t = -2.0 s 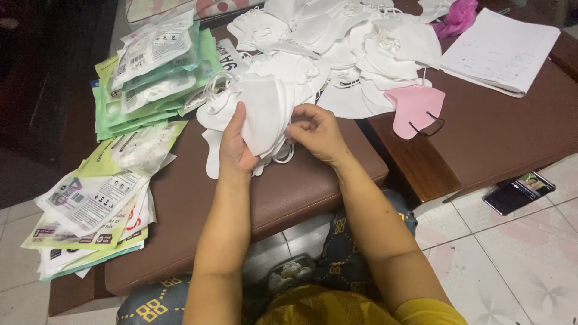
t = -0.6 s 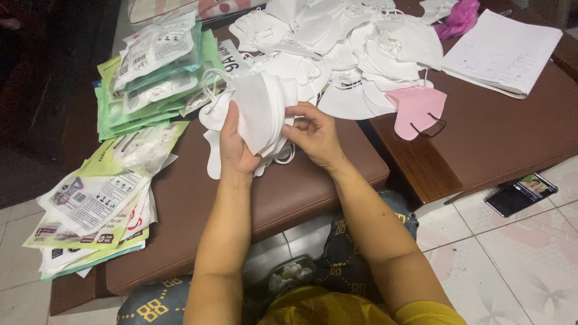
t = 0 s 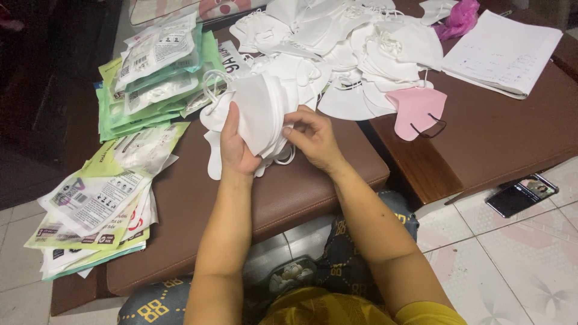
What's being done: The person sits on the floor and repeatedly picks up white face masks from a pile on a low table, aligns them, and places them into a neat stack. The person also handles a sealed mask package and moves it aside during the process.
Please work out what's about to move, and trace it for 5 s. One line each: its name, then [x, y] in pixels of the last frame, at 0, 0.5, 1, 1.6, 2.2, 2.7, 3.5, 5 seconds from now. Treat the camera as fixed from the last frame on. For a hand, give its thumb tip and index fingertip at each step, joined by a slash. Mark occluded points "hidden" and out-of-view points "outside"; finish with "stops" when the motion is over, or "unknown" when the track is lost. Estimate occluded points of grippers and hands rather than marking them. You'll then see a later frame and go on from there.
stack of white face masks: [257, 109] [257, 110] [256, 110] [257, 111] [257, 111] [257, 112] [266, 110] [299, 98]
white 9A MASK pouch: [94, 200] [94, 200] [94, 200] [94, 200] [94, 200] [94, 200] [94, 200] [78, 210]
left hand: [232, 102]/[257, 92] [229, 102]/[254, 92] [232, 101]/[256, 92] [232, 102]/[256, 93] [235, 103]/[259, 93] [235, 102]/[258, 92] [282, 114]/[263, 101] [51, 219]/[38, 224]
right hand: [283, 129]/[283, 120] [277, 138]/[280, 117] [285, 126]/[282, 118] [287, 123]/[285, 112] [285, 124]/[298, 89] [285, 124]/[286, 107] [289, 117]/[300, 95] [306, 111]/[316, 85]

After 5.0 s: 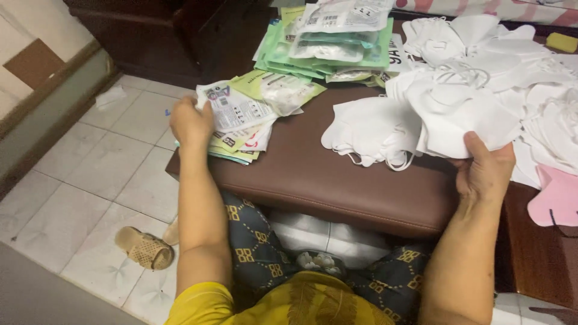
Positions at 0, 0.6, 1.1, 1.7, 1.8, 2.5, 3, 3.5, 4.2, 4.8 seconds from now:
stack of white face masks: [465, 117] [472, 118] [479, 118] [479, 120] [482, 119] [486, 121] [483, 119] [484, 120] [361, 192] [370, 188]
white 9A MASK pouch: [235, 107] [224, 103] [322, 108] [319, 137] [321, 138] [337, 83] [360, 129] [366, 130] [358, 117] [347, 119]
left hand: [207, 102]/[196, 101] [187, 97]/[173, 88] [330, 167]/[344, 165] [319, 103]/[321, 92] [330, 116]/[327, 88] [291, 46]/[286, 45] [356, 166]/[354, 167] [355, 164]/[361, 156] [361, 160]/[352, 146] [359, 167]/[344, 158]
right hand: [466, 133]/[492, 114] [476, 134]/[501, 114] [483, 133]/[510, 116] [485, 134]/[510, 119] [487, 134]/[511, 118] [492, 131]/[515, 122] [492, 131]/[514, 122] [490, 132]/[514, 121] [377, 181]/[372, 165] [388, 176]/[383, 160]

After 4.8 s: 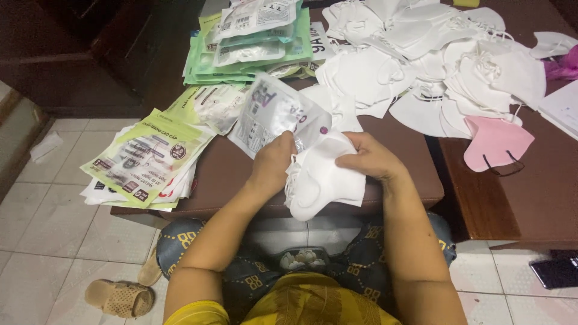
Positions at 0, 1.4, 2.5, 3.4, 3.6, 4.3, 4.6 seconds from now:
stack of white face masks: [323, 176] [312, 159] hidden [297, 169] [297, 170] [297, 152] [266, 128]
white 9A MASK pouch: [278, 117] [276, 127] [295, 189] [304, 159] [308, 160] [301, 142] [260, 117]
left hand: [306, 160]/[290, 154] [300, 148]/[295, 152] [314, 160]/[302, 132] [292, 132]/[287, 133] [289, 130]/[286, 130] [284, 124]/[285, 129] [239, 106]/[244, 108]
right hand: [337, 161]/[329, 147] [313, 151]/[312, 140] [314, 161]/[313, 150] [331, 133]/[334, 123] [334, 129]/[338, 121] [341, 123]/[341, 121] [318, 151]/[319, 131]

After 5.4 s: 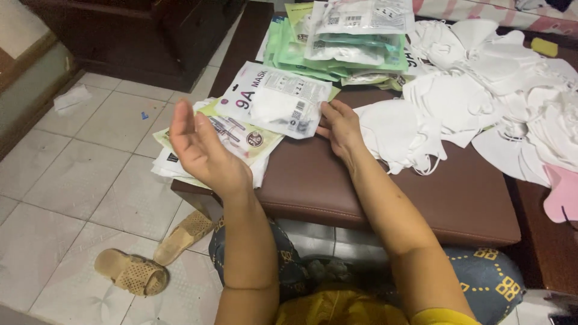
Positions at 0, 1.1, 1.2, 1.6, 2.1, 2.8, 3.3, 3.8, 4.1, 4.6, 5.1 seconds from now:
white 9A MASK pouch: [275, 99] [296, 80] stops
stack of white face masks: hidden [393, 101] [396, 99] [363, 89] [340, 78] [361, 88] [353, 82] [362, 104] [370, 106] [353, 85] [355, 87]
left hand: [200, 119]/[180, 107] [366, 72]/[357, 73] [370, 69]/[358, 67] [354, 85]/[330, 45] [331, 78]/[342, 68] [353, 78]/[351, 72] [338, 82]/[354, 74] [363, 75]/[362, 84] [367, 91]/[362, 93] [344, 71]/[341, 72] [347, 75]/[345, 74]
right hand: [320, 102]/[326, 101] [419, 100]/[421, 98] [419, 99]/[421, 99] [393, 112]/[405, 104] [394, 109]/[397, 105] [402, 95]/[407, 92] [409, 124]/[409, 120] [420, 94]/[422, 93] [409, 93]/[409, 90] [378, 130]/[378, 123] [383, 123]/[384, 112]

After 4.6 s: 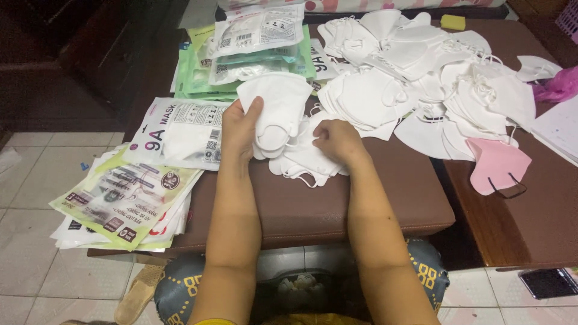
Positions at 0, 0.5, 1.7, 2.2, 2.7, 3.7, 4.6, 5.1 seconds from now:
stack of white face masks: [275, 108] [278, 110] [267, 103] [262, 102] [295, 119] [283, 115] [262, 99] [301, 135]
left hand: [261, 97]/[261, 97] [265, 100]/[266, 98] [251, 93]/[248, 91] [245, 103]/[249, 88] [268, 92]/[282, 104] [269, 109]/[248, 69] [249, 105]/[253, 92] [297, 120]/[294, 115]
right hand: [317, 144]/[316, 136] [321, 136]/[320, 124] [314, 131]/[323, 113] [339, 107]/[341, 103] [333, 106]/[334, 101] [313, 148]/[318, 133] [336, 113]/[335, 108] [317, 109]/[320, 108]

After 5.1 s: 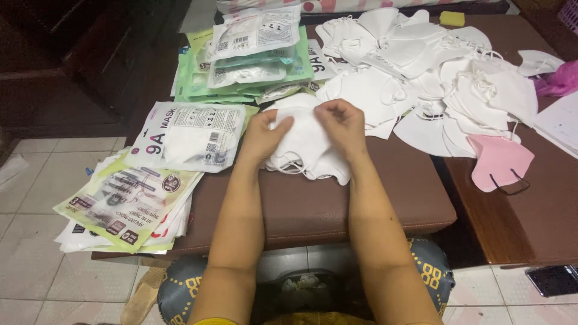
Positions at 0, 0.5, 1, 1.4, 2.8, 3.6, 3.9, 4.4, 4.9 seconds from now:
stack of white face masks: [301, 135] [271, 107] [293, 128] [304, 139] [302, 118] [275, 102] [280, 105] [282, 105] [275, 103]
white face mask: hidden hidden hidden hidden hidden [321, 134] [346, 93] hidden hidden
left hand: [296, 121]/[293, 117] [257, 101]/[258, 97] [274, 117]/[288, 109] [309, 122]/[306, 123] [288, 106]/[282, 105] [259, 93]/[252, 92] [266, 97]/[259, 96] [271, 102]/[256, 92] [259, 110]/[266, 103]
right hand: [316, 109]/[319, 108] [318, 147]/[320, 137] [325, 117]/[331, 113] [311, 121]/[318, 113] [323, 103]/[325, 106] [339, 114]/[343, 112] [367, 93]/[368, 96] [328, 119]/[335, 113] [327, 135]/[330, 122]

